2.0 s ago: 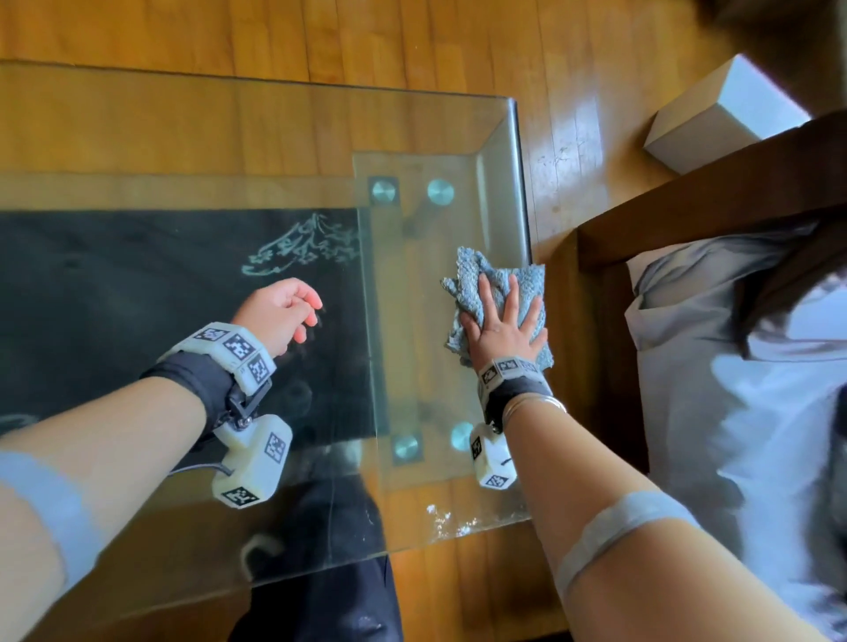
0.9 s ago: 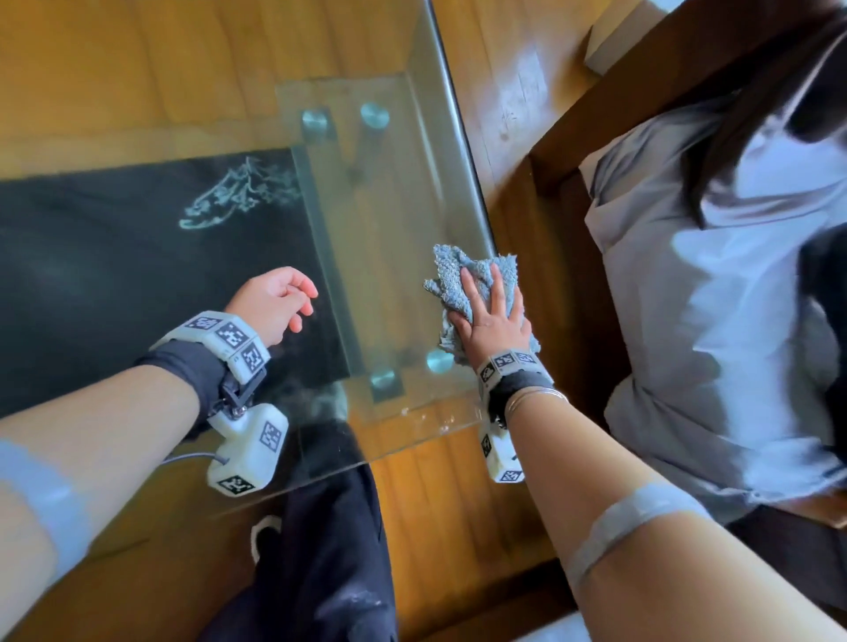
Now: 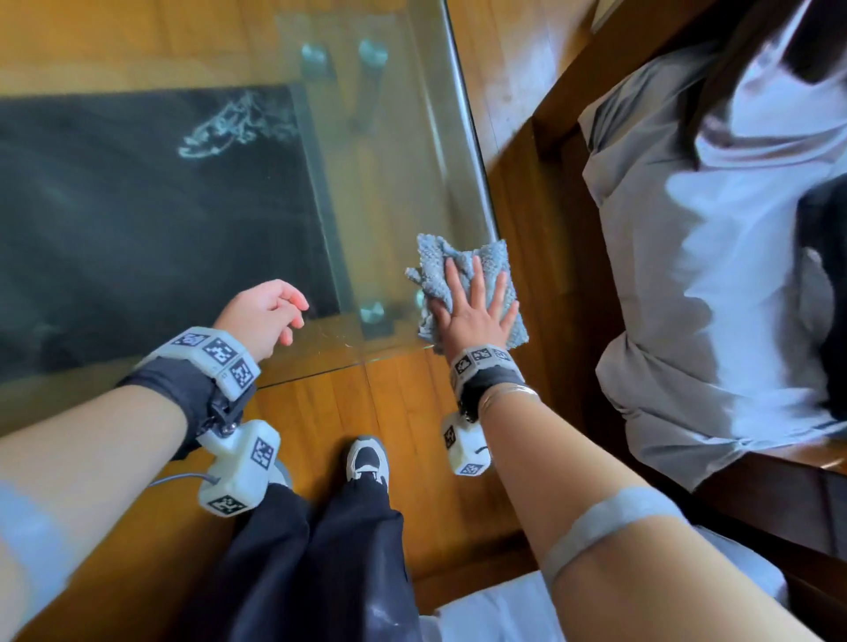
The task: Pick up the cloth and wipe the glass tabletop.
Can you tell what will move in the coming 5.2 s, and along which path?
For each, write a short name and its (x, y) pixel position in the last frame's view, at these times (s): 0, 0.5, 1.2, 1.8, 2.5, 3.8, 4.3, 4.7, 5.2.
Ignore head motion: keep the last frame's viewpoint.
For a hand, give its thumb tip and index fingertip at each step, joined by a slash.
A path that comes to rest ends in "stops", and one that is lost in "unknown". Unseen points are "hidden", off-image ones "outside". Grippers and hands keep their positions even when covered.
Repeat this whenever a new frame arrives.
grey knitted cloth: (467, 291) (465, 218) (373, 313) (305, 331) (282, 216) outside outside (266, 157) (274, 302)
left hand: (288, 307)/(309, 311) (308, 296)/(326, 300) (258, 318)/(278, 317) (179, 326)/(201, 326) (111, 238)/(134, 235) (130, 21)/(148, 11) (145, 51)/(162, 43) (149, 190)/(168, 182) (202, 320)/(223, 317)
right hand: (431, 299)/(447, 262) (443, 229)/(460, 192) (336, 332)/(344, 289) (265, 356)/(268, 309) (217, 231)/(247, 184) outside outside (218, 171)/(227, 127) (226, 346)/(228, 292)

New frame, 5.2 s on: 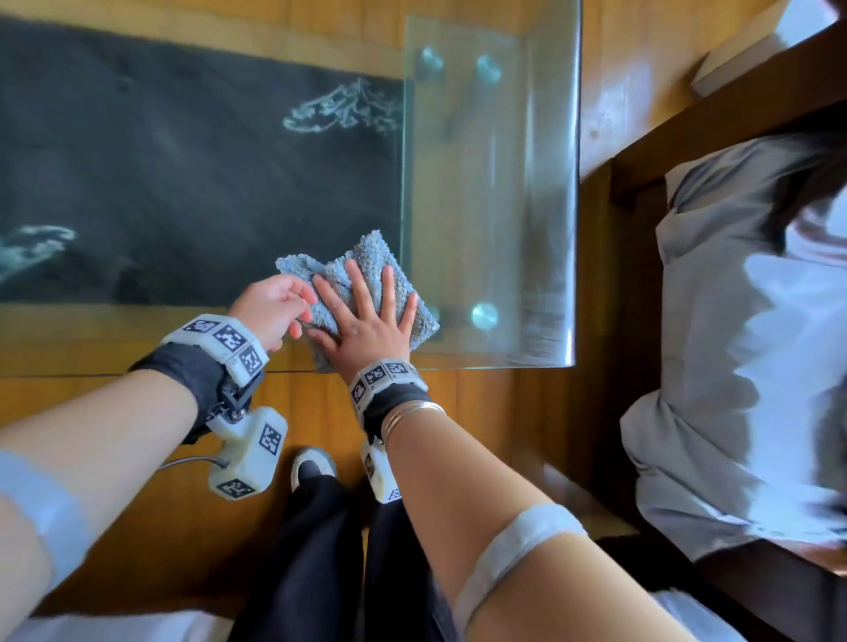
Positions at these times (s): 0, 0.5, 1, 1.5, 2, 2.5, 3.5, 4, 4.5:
grey knitted cloth: (360, 294) (512, 308) (519, 232) (520, 332) (366, 327) (23, 295) outside outside outside
left hand: (297, 299)/(317, 301) (432, 300)/(448, 301) (458, 268)/(473, 269) (422, 329)/(438, 331) (342, 373)/(347, 314) outside unknown
right hand: (308, 326)/(320, 275) (493, 317)/(515, 278) (528, 235)/(549, 198) (515, 352)/(534, 313) (411, 382)/(376, 296) outside unknown

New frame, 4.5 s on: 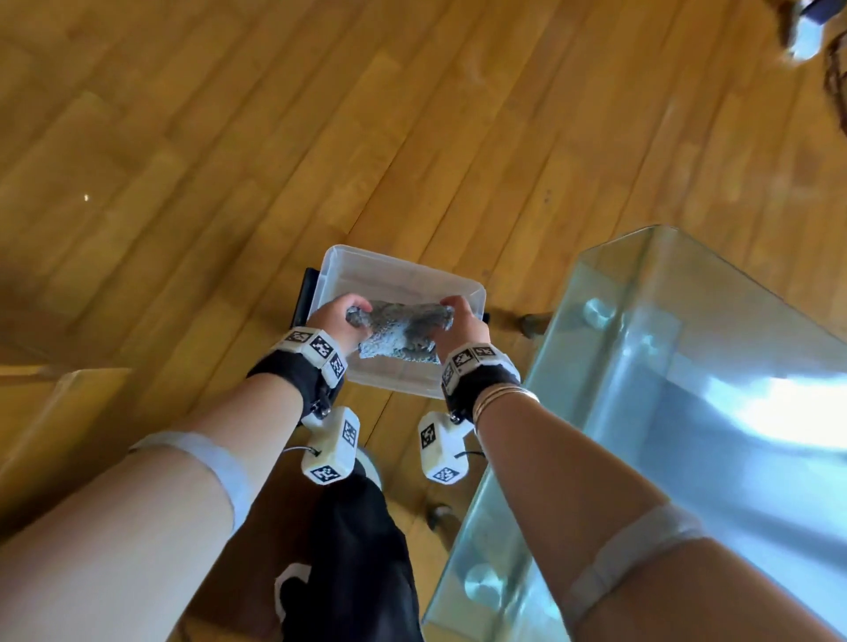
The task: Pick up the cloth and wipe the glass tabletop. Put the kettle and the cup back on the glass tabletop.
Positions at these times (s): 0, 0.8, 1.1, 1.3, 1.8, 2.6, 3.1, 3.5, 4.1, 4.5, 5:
grey knitted cloth: (401, 330) (369, 320) stops
left hand: (367, 329)/(370, 314) (235, 245)/(251, 217) unknown
right hand: (443, 333)/(441, 301) (390, 217)/(357, 218) unknown

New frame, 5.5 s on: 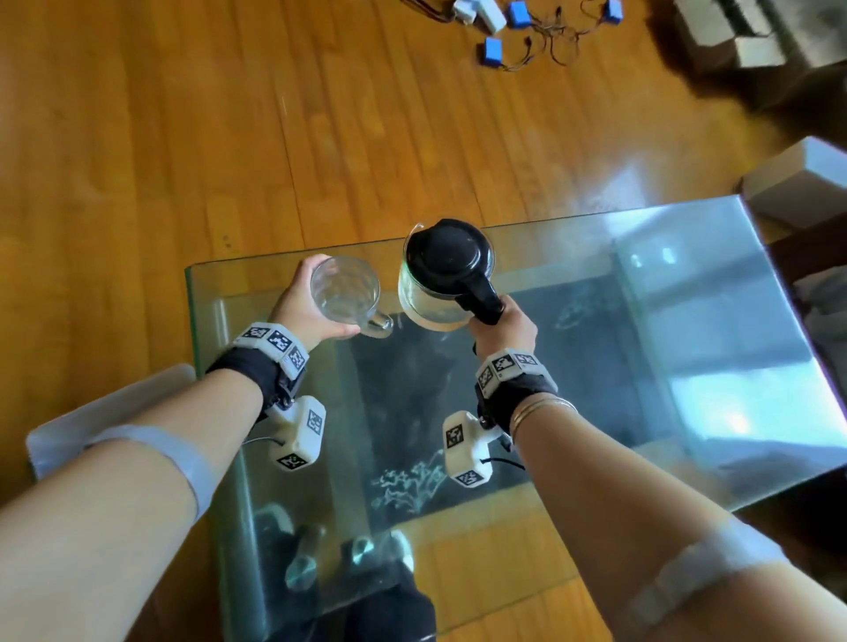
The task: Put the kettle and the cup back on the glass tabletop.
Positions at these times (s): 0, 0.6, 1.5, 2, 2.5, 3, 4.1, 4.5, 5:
glass kettle with black lid and handle: (446, 273) (458, 272) (464, 278) stops
short clear glass mug: (347, 293) (374, 281) (372, 289) stops
left hand: (359, 332)/(329, 263) (385, 317)/(357, 256) (163, 356)/(89, 278) unknown
right hand: (483, 319)/(479, 313) (486, 313)/(487, 311) (356, 265)/(348, 273) unknown

